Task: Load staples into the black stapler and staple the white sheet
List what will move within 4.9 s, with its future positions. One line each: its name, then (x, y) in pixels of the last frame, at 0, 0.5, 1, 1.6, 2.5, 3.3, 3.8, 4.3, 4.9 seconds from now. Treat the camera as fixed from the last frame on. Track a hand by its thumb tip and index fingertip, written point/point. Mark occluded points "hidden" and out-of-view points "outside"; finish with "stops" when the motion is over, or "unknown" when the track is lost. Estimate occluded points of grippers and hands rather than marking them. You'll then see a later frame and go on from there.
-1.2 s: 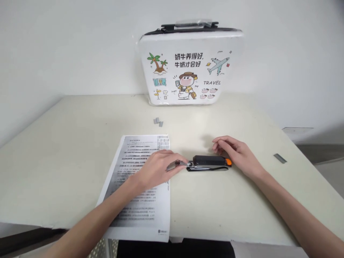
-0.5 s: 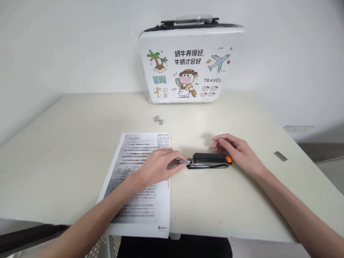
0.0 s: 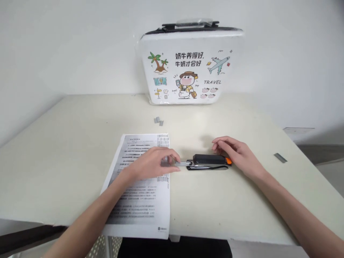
black stapler with orange end: (210, 162) (210, 165) (209, 168) (209, 174) (204, 169) (205, 165) (207, 165) (206, 170) (213, 185)
white printed sheet: (140, 183) (140, 183) (140, 183) (140, 183) (140, 183) (129, 183) (132, 187) (137, 191) (153, 185)
left hand: (180, 171)/(179, 166) (184, 176)/(181, 166) (190, 183)/(185, 170) (200, 193)/(196, 171) (184, 174)/(183, 158) (157, 148)/(153, 141) (150, 256)/(153, 200) (143, 230)/(166, 210) (161, 232)/(186, 213)
right hand: (219, 141)/(214, 146) (222, 140)/(213, 147) (220, 143)/(213, 150) (215, 148)/(211, 155) (203, 178)/(201, 167) (204, 171)/(202, 160) (205, 172)/(204, 162) (205, 178)/(205, 167) (210, 193)/(210, 180)

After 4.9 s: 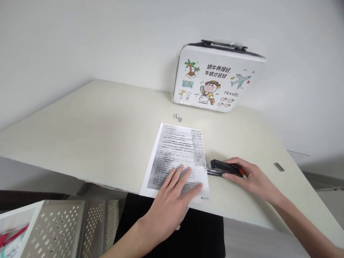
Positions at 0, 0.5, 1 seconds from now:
black stapler with orange end: (225, 169) (223, 167) (217, 165)
left hand: (176, 200)/(201, 186) (208, 185)/(206, 167) (209, 178)/(215, 154)
right hand: (223, 174)/(222, 167) (227, 158)/(221, 157) (212, 147)/(206, 147)

